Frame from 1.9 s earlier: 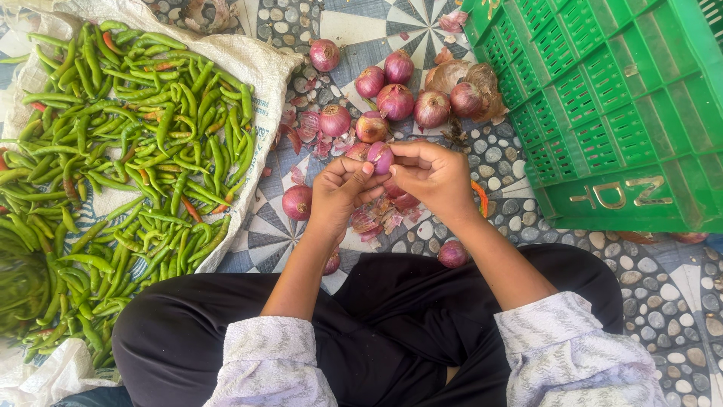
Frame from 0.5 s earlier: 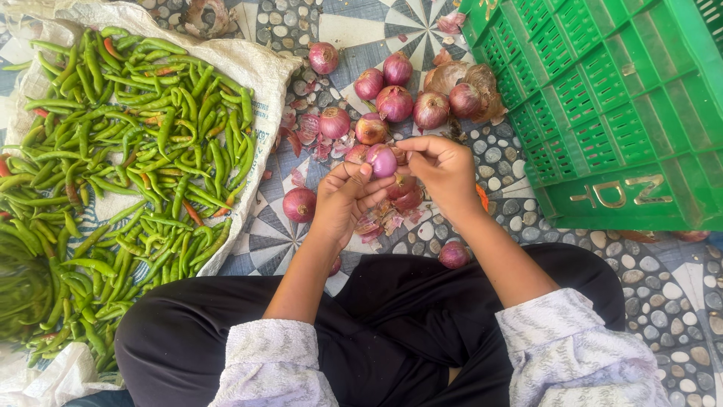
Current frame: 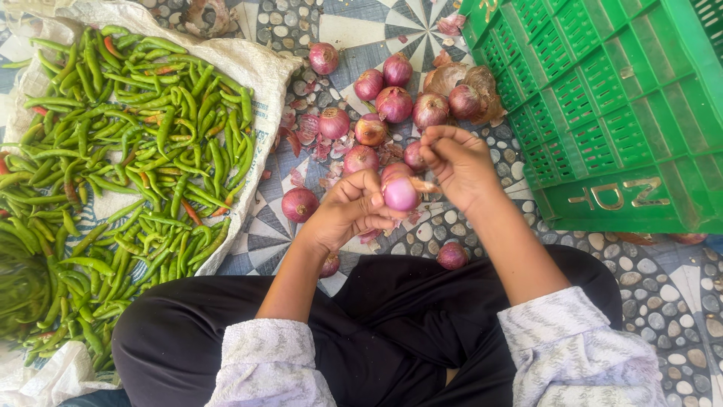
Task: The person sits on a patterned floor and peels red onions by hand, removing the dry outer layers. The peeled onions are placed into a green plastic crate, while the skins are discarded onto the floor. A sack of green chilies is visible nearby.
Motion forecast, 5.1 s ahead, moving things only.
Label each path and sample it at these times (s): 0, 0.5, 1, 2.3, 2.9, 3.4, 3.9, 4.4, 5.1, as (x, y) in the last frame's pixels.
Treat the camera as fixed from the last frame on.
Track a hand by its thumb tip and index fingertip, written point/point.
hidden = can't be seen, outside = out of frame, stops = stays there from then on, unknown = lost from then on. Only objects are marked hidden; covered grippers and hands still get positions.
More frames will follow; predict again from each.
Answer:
small purple-red onion: (400, 193) (394, 172) (384, 169) (391, 176) (389, 173) (440, 140) hidden hidden hidden
pinkish red onion: (452, 256) (452, 256) (452, 256) (452, 256) (452, 256) (452, 256) (441, 250) (383, 218) (397, 209)
left hand: (378, 190)/(375, 195) (379, 182)/(377, 187) (376, 177)/(373, 179) (384, 183)/(376, 186) (378, 175)/(374, 178) (360, 171)/(360, 150) (343, 262)/(323, 230) (406, 217)/(394, 187) (389, 204)/(400, 188)
right hand: (430, 141)/(426, 132) (421, 142)/(416, 142) (395, 170)/(393, 155) (400, 168)/(399, 162) (412, 156)/(413, 151) (464, 117)/(454, 109) (431, 259)/(441, 233) (409, 199)/(402, 194) (397, 220)/(395, 189)

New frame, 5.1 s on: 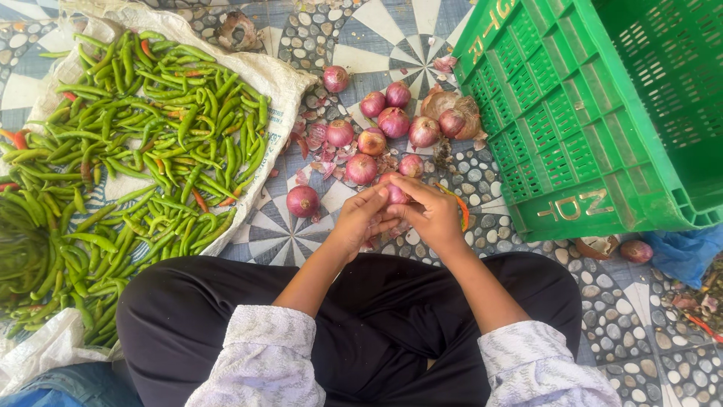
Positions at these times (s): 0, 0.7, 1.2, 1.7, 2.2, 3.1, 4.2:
pinkish red onion: (395, 193) (394, 199) (403, 202) (403, 201) (404, 200) (382, 217) (369, 183)
left hand: (386, 194)/(395, 185) (397, 215)/(387, 178) (396, 212)/(398, 190) (404, 223)/(400, 182) (399, 213)/(390, 206) (384, 229)/(385, 200) (373, 199)/(366, 167)
right hand: (393, 206)/(394, 178) (410, 188)/(413, 160) (418, 182)/(414, 174) (417, 187)/(392, 172) (402, 199)/(395, 191) (435, 168)/(428, 157) (374, 195)/(381, 184)

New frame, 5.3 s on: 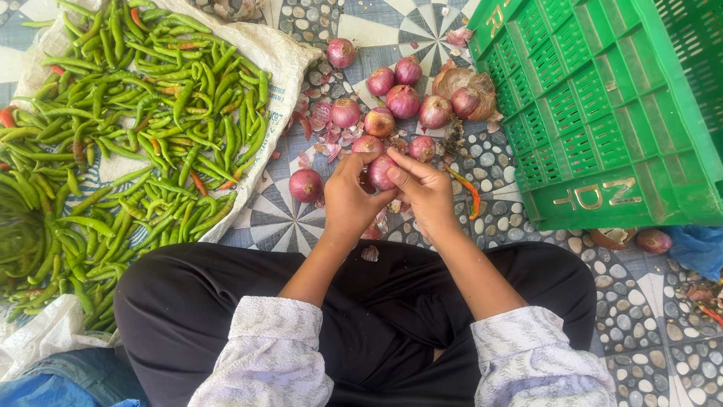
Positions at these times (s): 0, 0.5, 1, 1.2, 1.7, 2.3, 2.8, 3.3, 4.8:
pinkish red onion: (383, 172) (392, 182) (391, 177) (390, 174) (401, 189) (382, 170) (384, 181) (377, 185) (520, 45)
left hand: (398, 189)/(377, 156) (404, 192)/(388, 158) (399, 192)/(384, 157) (400, 190)/(381, 157) (412, 198)/(398, 172) (366, 157)/(369, 149) (361, 163)/(385, 187) (355, 162)/(376, 182) (366, 181)/(358, 151)
right hand: (393, 172)/(390, 153) (413, 160)/(390, 160) (398, 185)/(385, 156) (400, 179)/(387, 159) (426, 167)/(400, 165) (403, 168)/(398, 150) (378, 198)/(379, 161) (393, 183)/(400, 139) (521, 59)/(520, 36)

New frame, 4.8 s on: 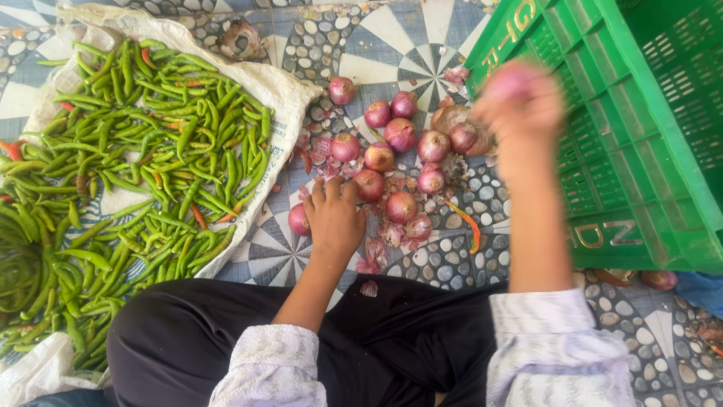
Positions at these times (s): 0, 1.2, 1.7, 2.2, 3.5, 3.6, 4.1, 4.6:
pinkish red onion: (511, 87) (413, 168) (365, 131) stops
large red onion: (401, 207) (389, 219) (388, 214) (393, 204) (380, 199) (372, 193) (382, 199) (368, 197)
left hand: (362, 212)/(355, 182) (385, 236)/(381, 197) (371, 226)/(373, 192) (382, 234)/(381, 193) (395, 217)/(380, 176) (391, 213)/(376, 174) (397, 218)/(381, 167) (341, 175)/(377, 179)
right hand: (513, 101)/(511, 78) (431, 169)/(428, 169) (389, 226)/(382, 194) (392, 215)/(390, 186) (413, 164)/(407, 179) (414, 164)/(406, 185) (396, 172)/(395, 190) (388, 184)/(392, 182)

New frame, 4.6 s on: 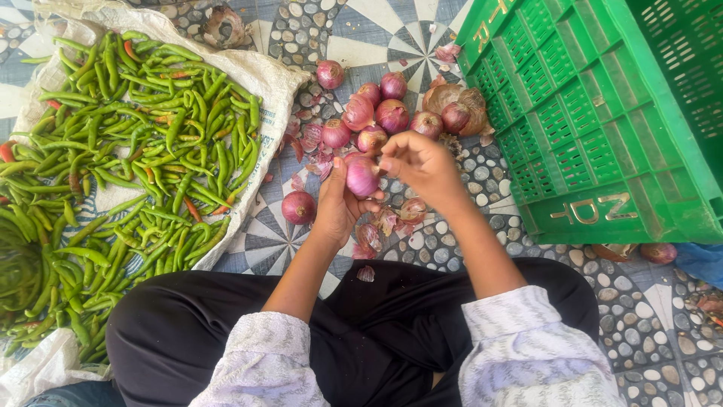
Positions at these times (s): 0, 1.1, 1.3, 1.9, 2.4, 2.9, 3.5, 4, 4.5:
left hand: (336, 158)/(373, 161) (330, 156)/(357, 145) (328, 156)/(351, 142) (348, 160)/(357, 147) (339, 154)/(368, 145) (345, 159)/(366, 147) (343, 159)/(364, 149) (378, 183)/(364, 142) (373, 189)/(369, 138)
right hand: (382, 164)/(386, 162) (392, 158)/(392, 169) (386, 166)/(383, 156) (376, 179)/(383, 179) (394, 161)/(395, 152) (381, 188)/(382, 179) (383, 183)/(383, 182) (402, 162)/(401, 147) (377, 185)/(378, 168)

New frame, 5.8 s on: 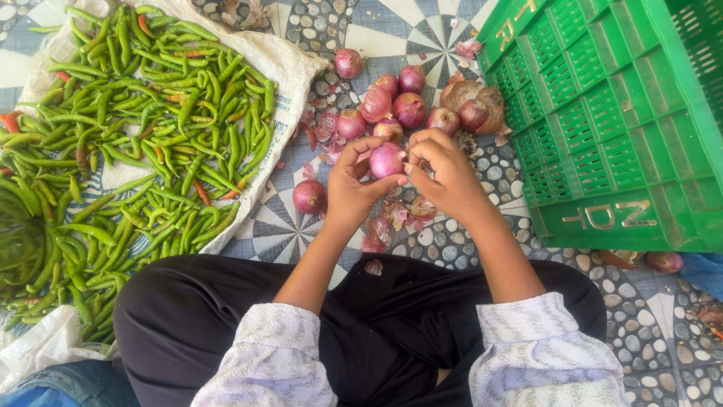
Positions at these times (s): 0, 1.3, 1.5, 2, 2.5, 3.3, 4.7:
large red onion: (387, 162) (382, 156) (374, 153) (385, 158) (386, 161) (383, 156) (385, 154)
left hand: (404, 181)/(381, 143) (366, 148)/(367, 138) (351, 142)/(367, 133) (380, 157)/(379, 132) (386, 164)/(383, 139) (389, 165)/(380, 142) (378, 168)/(382, 131)
right hand: (408, 170)/(416, 166) (423, 182)/(432, 176) (440, 166)/(450, 159) (404, 162)/(401, 143) (405, 166)/(403, 149) (404, 159)/(405, 157) (441, 140)/(446, 107)

